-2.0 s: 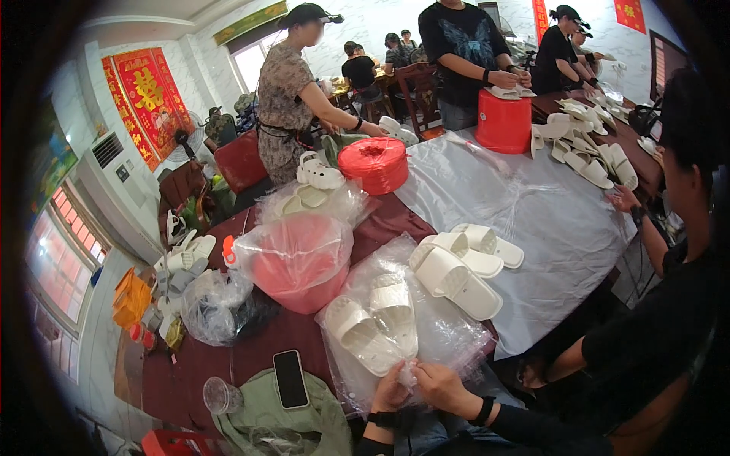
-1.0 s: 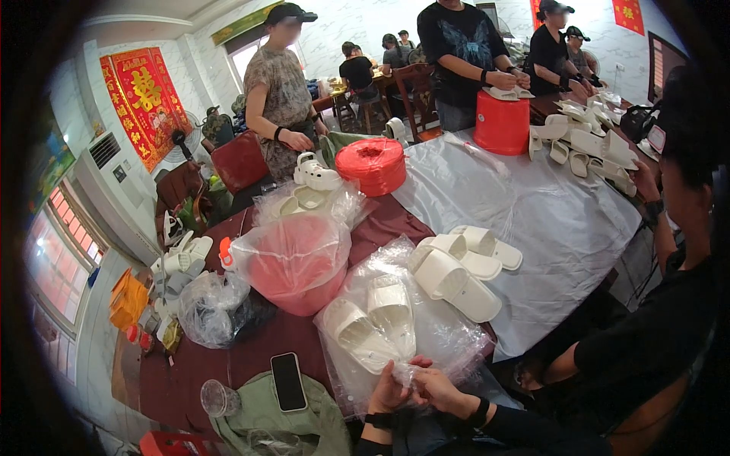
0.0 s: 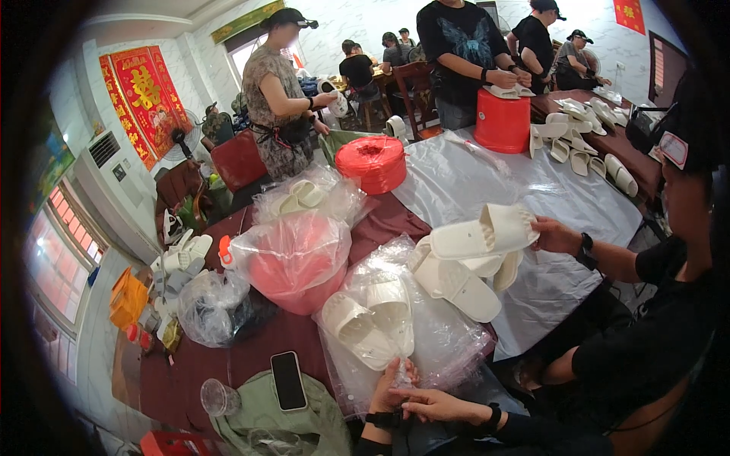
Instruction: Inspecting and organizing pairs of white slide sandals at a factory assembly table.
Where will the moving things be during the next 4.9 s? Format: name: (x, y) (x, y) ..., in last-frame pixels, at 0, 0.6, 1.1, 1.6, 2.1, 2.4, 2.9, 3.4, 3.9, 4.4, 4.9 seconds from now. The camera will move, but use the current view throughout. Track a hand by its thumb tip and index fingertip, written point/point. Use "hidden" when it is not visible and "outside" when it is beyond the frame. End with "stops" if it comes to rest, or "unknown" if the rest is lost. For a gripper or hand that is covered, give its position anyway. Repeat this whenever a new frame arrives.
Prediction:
left hand: (393, 358)/(406, 369) (396, 356)/(410, 368) (397, 360)/(413, 361) (397, 356)/(423, 360) (392, 357)/(424, 361) (389, 358)/(424, 362) (401, 363)/(417, 370) (400, 360)/(411, 373) (400, 361)/(405, 373) (397, 362)/(416, 362) (403, 362)/(416, 352)
right hand: (406, 404)/(390, 399) (406, 395)/(408, 369) (408, 391)/(413, 365) (410, 385)/(419, 378) (408, 376)/(415, 382) (413, 368)/(406, 385) (414, 368)/(400, 381) (406, 399)/(395, 390) (407, 387)/(393, 371) (410, 378)/(413, 362) (420, 368)/(425, 360)

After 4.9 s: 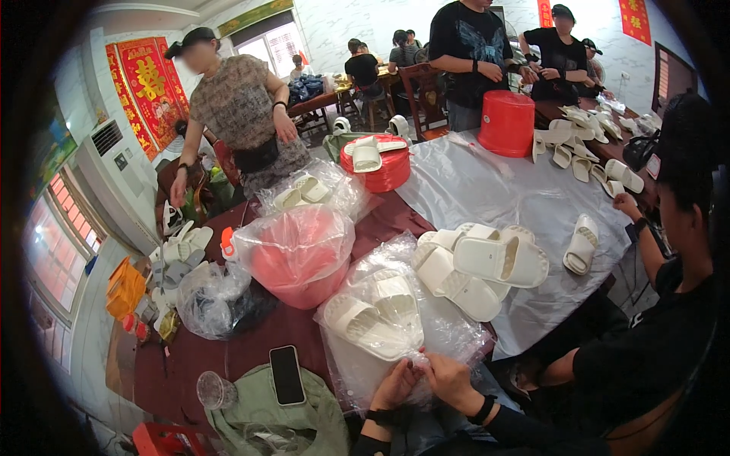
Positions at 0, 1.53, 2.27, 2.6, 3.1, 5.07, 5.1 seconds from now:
bagged pair of white sandals: (374, 318) (371, 317) (394, 344) (278, 439) (263, 433) (270, 441) (270, 441)
green woven sack: (281, 416) (281, 416) (281, 416) (281, 416) (281, 416) (291, 445) (291, 442)
left hand: (404, 359)/(416, 349) (397, 358)/(407, 369) (426, 373)/(435, 389) (347, 432)/(362, 438) (301, 435)/(310, 449) outside outside
right hand: (421, 365)/(426, 357) (421, 349)/(419, 338) (437, 343)/(434, 332) (438, 339)/(436, 328) (437, 340)/(437, 327) (428, 354)/(433, 335) (427, 354)/(432, 335)

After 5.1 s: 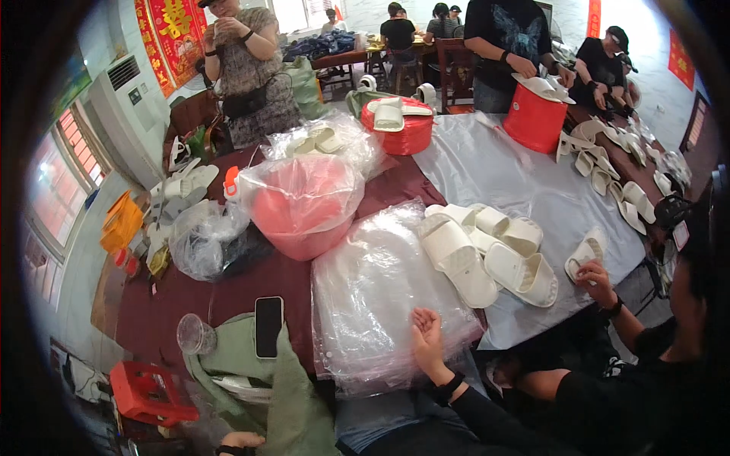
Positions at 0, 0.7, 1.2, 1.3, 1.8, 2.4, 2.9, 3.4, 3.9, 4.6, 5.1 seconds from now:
green woven sack: (262, 393) (261, 368) (260, 370) (265, 384) (258, 412) (277, 367) stops
white slide sandal: (521, 275) (521, 275) (521, 275) (521, 275) (521, 275) (521, 275) (521, 275) (513, 267) (561, 254) (414, 320) (433, 300)
white slide sandal: (520, 237) (520, 237) (520, 237) (520, 237) (520, 237) (520, 237) (520, 237) (520, 237) (530, 234) (390, 280) (398, 322)
left hand: (268, 434)/(264, 431) (256, 406)/(254, 404) (272, 381)/(271, 378) (272, 385)/(271, 380) outside (385, 354)/(381, 336) (384, 344)/(380, 330) stops
right hand: (415, 328)/(423, 309) (407, 328)/(416, 310) (407, 330)/(416, 312) (408, 330)/(416, 313) (419, 323)/(426, 306) (411, 320)/(420, 306) (477, 291)/(492, 279) (532, 280)/(552, 270) (566, 254)/(572, 233) (430, 296)/(426, 262) (444, 283)/(436, 260)

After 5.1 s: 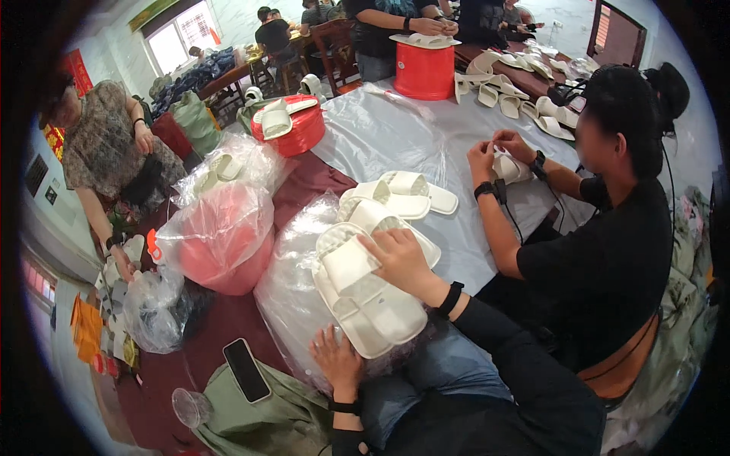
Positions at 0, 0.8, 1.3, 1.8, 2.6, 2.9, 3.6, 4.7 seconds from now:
white slide sandal: (371, 287) (371, 262) (371, 262) (371, 262) (371, 262) (355, 259) (387, 259) (380, 265)
white slide sandal: (351, 319) (353, 309) (353, 309) (353, 309) (353, 309) (353, 309) (351, 300) (349, 300)
white slide sandal: (388, 225) (383, 226) (412, 200) (413, 194) (409, 180) stops
right hand: (379, 264)/(360, 245) (407, 240)/(413, 230) (424, 219)/(431, 216) (419, 231)/(419, 218) (401, 248)/(398, 239) (390, 275)/(386, 266) (366, 323)/(353, 301) (365, 320)/(354, 296)

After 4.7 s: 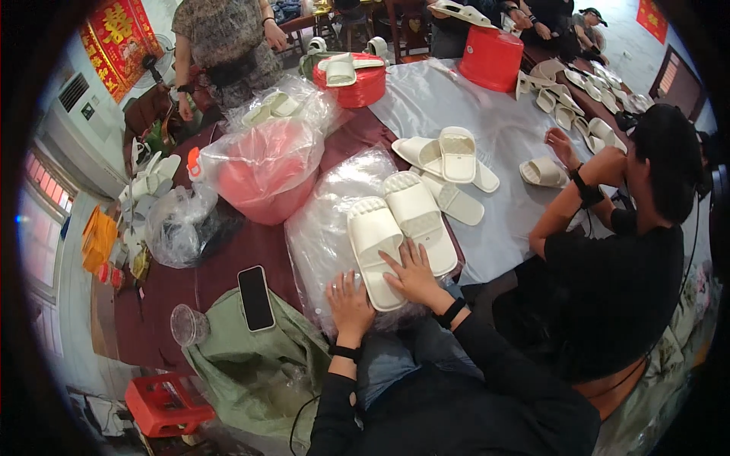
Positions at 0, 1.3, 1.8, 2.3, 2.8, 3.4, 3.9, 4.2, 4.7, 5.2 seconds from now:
white slide sandal: (420, 222) (424, 253) (404, 301) (399, 319) (417, 297) (434, 263) (422, 261) (410, 253) (395, 233) (414, 221)
white slide sandal: (378, 253) (390, 303) (416, 346) (420, 361) (437, 342) (430, 308) (411, 297) (400, 288) (373, 260) (377, 251)
clear plastic bag: (348, 239) (348, 239) (348, 239) (348, 239) (368, 234) (344, 242) (339, 244) (339, 244) (346, 247) (371, 238)
left hand: (370, 294)/(361, 279) (381, 305)/(372, 279) (372, 309)/(372, 285) (364, 310)/(364, 294) (356, 288)/(355, 278) (375, 286)/(371, 268) (394, 289)/(397, 269) (396, 291)/(397, 271) (398, 295)/(402, 277) (437, 336)/(442, 317)
right hand: (386, 276)/(382, 250) (404, 309)/(397, 276) (436, 348)/(412, 326) (443, 355)/(411, 332) (464, 337)/(437, 316) (454, 312)/(433, 291) (426, 308)/(413, 279) (413, 302)/(402, 272) (394, 281)/(387, 263) (390, 266)/(387, 242)

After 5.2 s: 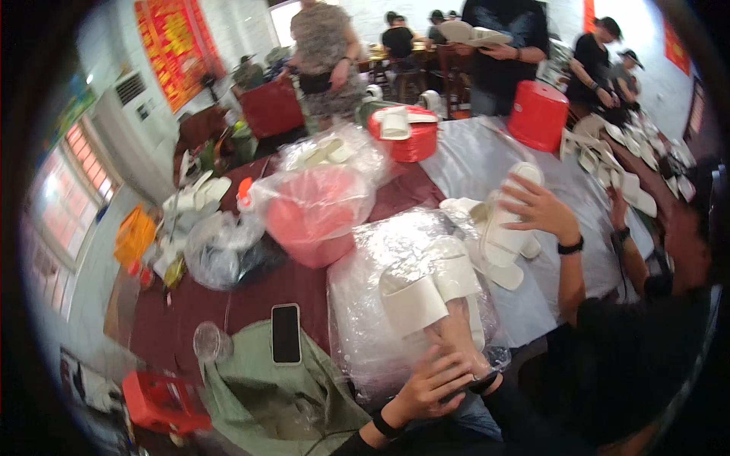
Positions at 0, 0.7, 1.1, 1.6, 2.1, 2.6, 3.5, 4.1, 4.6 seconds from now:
white slide sandal: (456, 285) (439, 297) (439, 295) (435, 300) (434, 292) (436, 298) (430, 302) (429, 296) (425, 285)
white slide sandal: (415, 308) (391, 309) (391, 317) (388, 319) (384, 299) stops
left hand: (460, 396)/(469, 379) (385, 338)/(388, 322) (385, 338)/(388, 327) (372, 337)/(390, 334) (389, 343)/(390, 327) (395, 345)/(394, 330) (377, 347)/(386, 331) (387, 346)/(387, 332) (393, 344)/(392, 333)
right hand: (425, 324)/(426, 300) (399, 323)/(403, 310) (404, 346)/(404, 321) (408, 374)/(400, 339) (398, 348)/(396, 322) (404, 348)/(400, 323) (428, 354)/(431, 322) (428, 352)/(432, 325) (427, 337)/(431, 314)

